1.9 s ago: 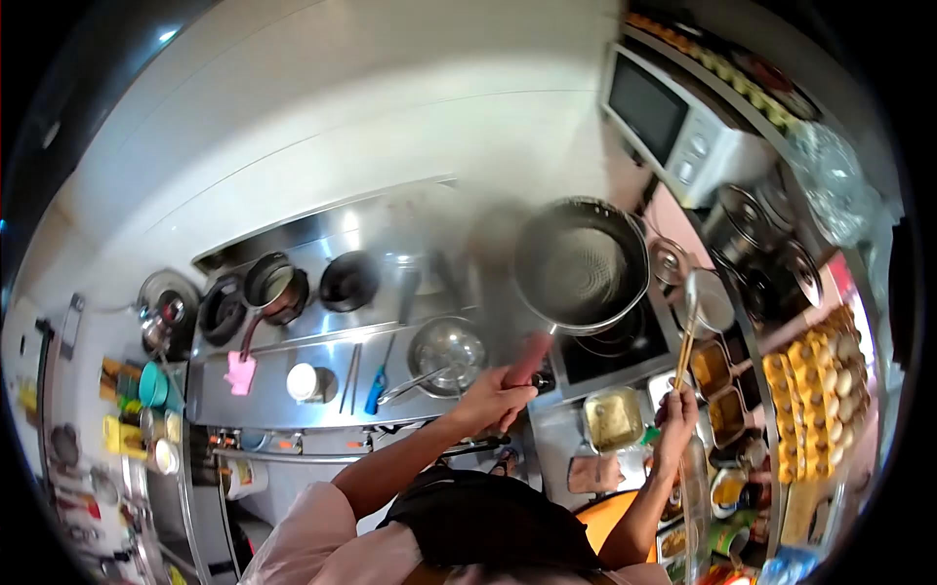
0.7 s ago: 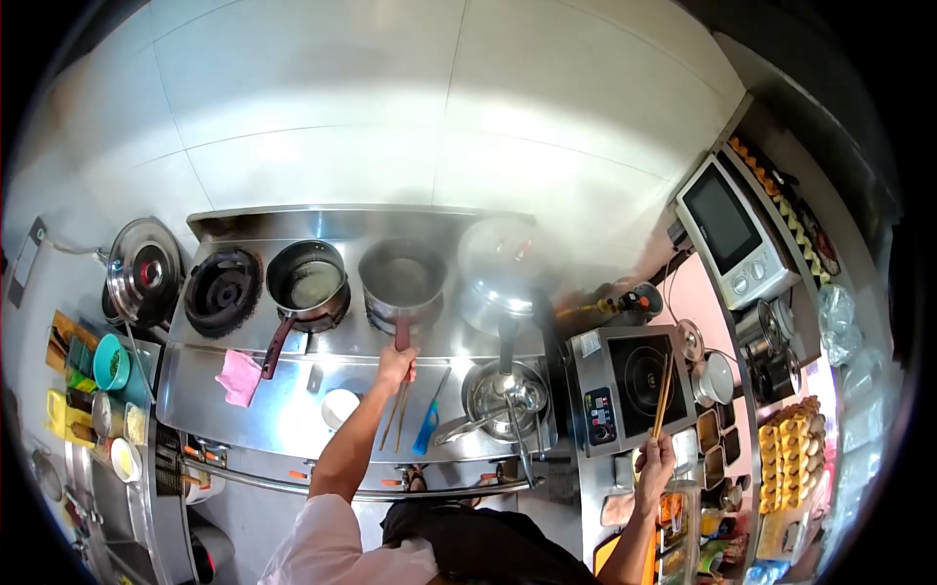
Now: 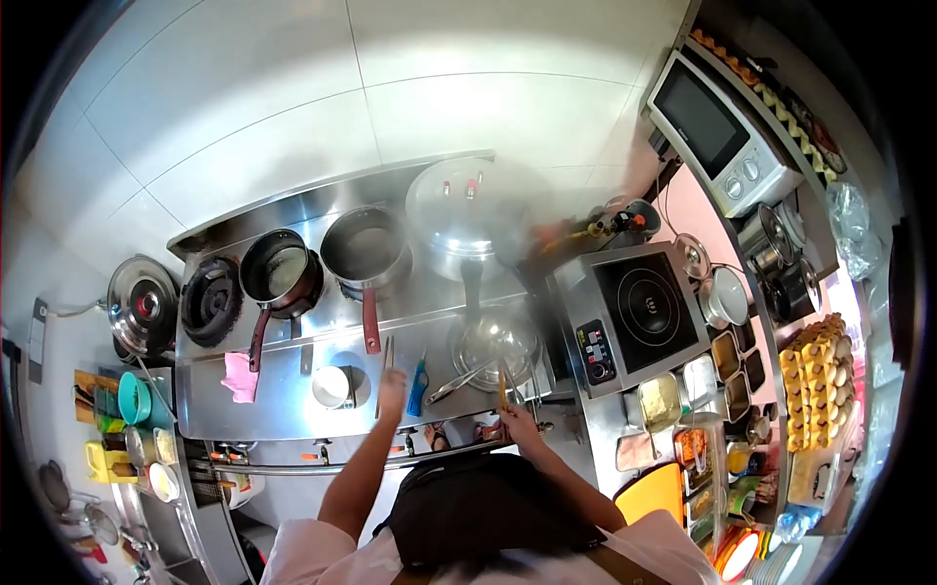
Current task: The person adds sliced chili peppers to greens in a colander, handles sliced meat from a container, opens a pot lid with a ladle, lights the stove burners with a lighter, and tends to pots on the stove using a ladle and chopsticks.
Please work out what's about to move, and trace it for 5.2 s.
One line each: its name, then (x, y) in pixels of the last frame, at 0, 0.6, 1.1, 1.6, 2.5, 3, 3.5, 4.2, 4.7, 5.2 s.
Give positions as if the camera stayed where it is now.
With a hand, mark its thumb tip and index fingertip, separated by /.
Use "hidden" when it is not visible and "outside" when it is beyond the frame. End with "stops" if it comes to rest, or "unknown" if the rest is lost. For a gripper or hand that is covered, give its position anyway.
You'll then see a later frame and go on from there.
pair of light wooden chopsticks: (502, 386) (484, 369) stops
blue long-neck lighter: (419, 386) (419, 386) (419, 386) (419, 386) (419, 386) (419, 386) (419, 386) (419, 386) (418, 392) (442, 383)
metal tongs: (458, 382) (500, 385) (512, 400) stops
left hand: (397, 371)/(397, 368) (500, 432)/(504, 415) (517, 421)/(520, 413) (509, 415)/(514, 419) (414, 473)/(409, 467) (359, 539)/(357, 540) (338, 544)/(342, 543) (336, 538)/(337, 535) (330, 526)/(331, 523) (338, 538)/(340, 535)
right hand: (502, 411)/(498, 413) (501, 391)/(502, 386) (532, 420)/(538, 413) (513, 424)/(519, 418) (524, 421)/(526, 418) (486, 440)/(489, 430) (417, 431)/(416, 424) (408, 392)/(408, 383) (417, 426)/(409, 403) (436, 420)/(436, 398)

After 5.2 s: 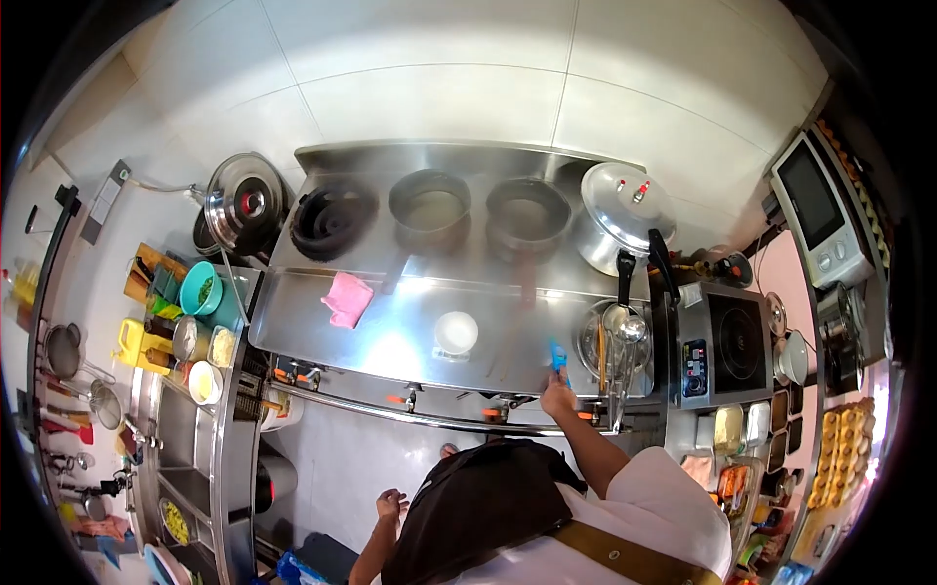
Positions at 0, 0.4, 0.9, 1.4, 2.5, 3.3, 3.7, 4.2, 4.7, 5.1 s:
left hand: (396, 489)/(397, 487) (397, 484)/(398, 482) (399, 477)/(400, 475) (401, 480)/(401, 478) (346, 489)/(349, 490) (255, 367)/(261, 372) (243, 330)/(237, 317) (242, 339)/(235, 324) (245, 335)/(247, 327) (318, 316)/(322, 298)
right hand: (549, 392)/(553, 372) (553, 389)/(559, 369) (557, 390)/(561, 369) (549, 379)/(550, 364) (491, 378)/(491, 362) (397, 376)/(396, 382) (393, 391)/(395, 396) (350, 381)/(352, 384) (355, 375)/(358, 377) (356, 392)/(360, 393)

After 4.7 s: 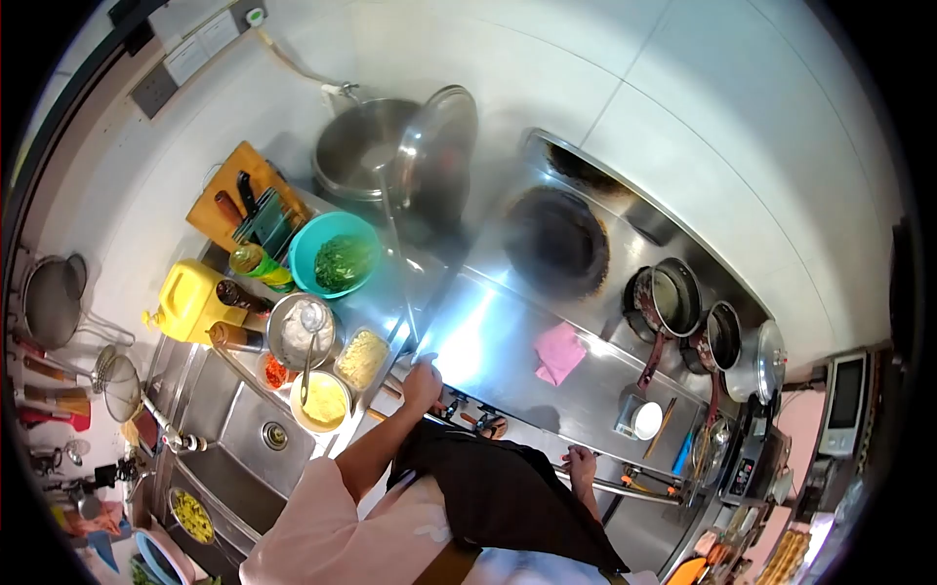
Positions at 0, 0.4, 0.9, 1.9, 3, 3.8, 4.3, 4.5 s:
long steel ladle: (397, 252) (397, 252) (397, 252) (385, 185) (346, 184) (604, 192) (741, 350) (748, 362)
left hand: (437, 371)/(436, 357) (542, 373)/(555, 354) (464, 344)/(464, 328) (404, 207)/(399, 210) (349, 214)/(336, 224) (554, 253)/(569, 259) (727, 367)/(721, 364) (735, 380)/(729, 378)
right hand: (572, 450)/(568, 449) (574, 468)/(571, 466) (568, 469)/(563, 468) (542, 496)/(543, 494) (553, 476)/(552, 479) (546, 483)/(543, 485) (544, 519)/(537, 521) (540, 520)/(534, 522)

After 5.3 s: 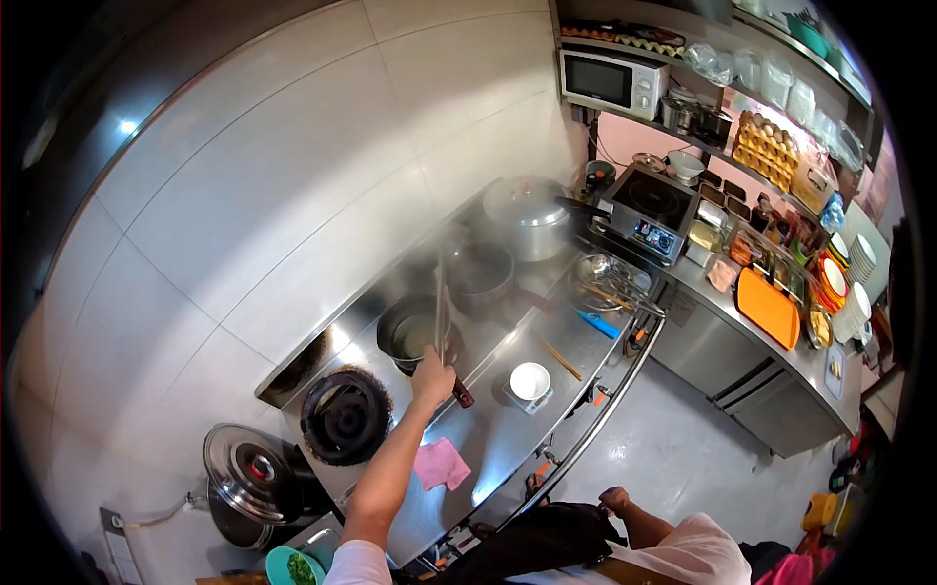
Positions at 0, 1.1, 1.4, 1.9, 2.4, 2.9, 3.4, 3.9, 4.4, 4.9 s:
long steel ladle: (441, 313) (224, 538) (243, 530) (243, 530) (213, 556) (193, 525) (312, 406) (431, 327) (436, 311) (393, 337)
left hand: (446, 365)/(436, 356) (269, 555)/(267, 554) (265, 536)/(269, 539) (251, 533)/(252, 543) (236, 564)/(238, 572) (218, 548)/(219, 554) (325, 446)/(326, 445) (445, 358)/(438, 368) (462, 354)/(455, 354) (405, 393)/(396, 379)
right hand: (600, 497)/(597, 499) (532, 491)/(536, 492) (550, 495)/(553, 492) (561, 501)/(565, 495) (525, 487)/(526, 486) (554, 491)/(557, 490) (587, 488)/(585, 491) (604, 497)/(603, 502) (604, 495)/(601, 498) (589, 491)/(590, 496)

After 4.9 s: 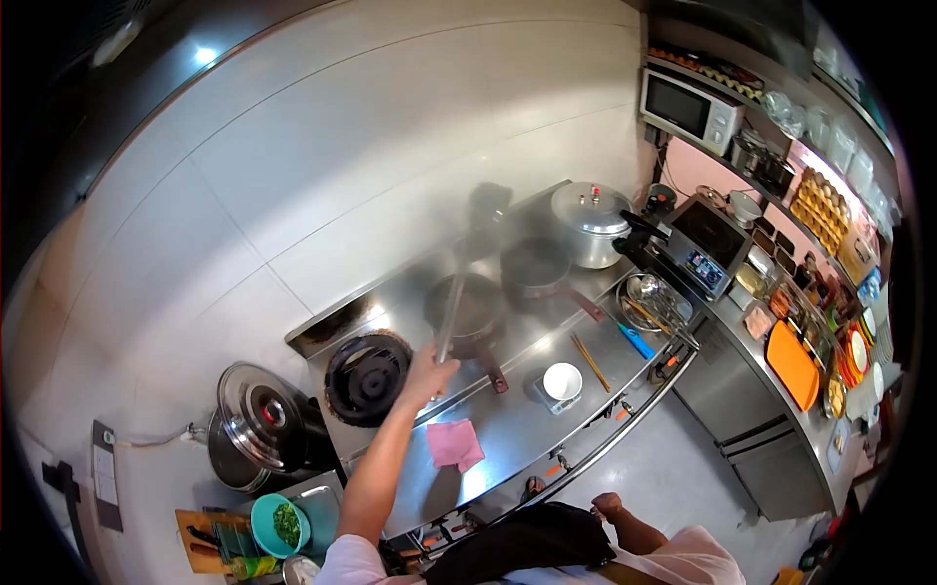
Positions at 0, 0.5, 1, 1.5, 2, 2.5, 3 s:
long steel ladle: (452, 307) (201, 443) (251, 473) (232, 480) (182, 484) (315, 360) (498, 300)
left hand: (452, 363)/(445, 349) (255, 475)/(248, 472) (267, 480)/(267, 485) (236, 494)/(236, 502) (211, 515)/(208, 511) (314, 424)/(318, 414) (508, 341)/(504, 338)
right hand: (591, 502)/(591, 508) (566, 488)/(568, 492) (555, 497)/(554, 495) (560, 511)/(565, 511) (540, 485)/(542, 487) (572, 495)/(574, 499) (595, 519)/(595, 519)

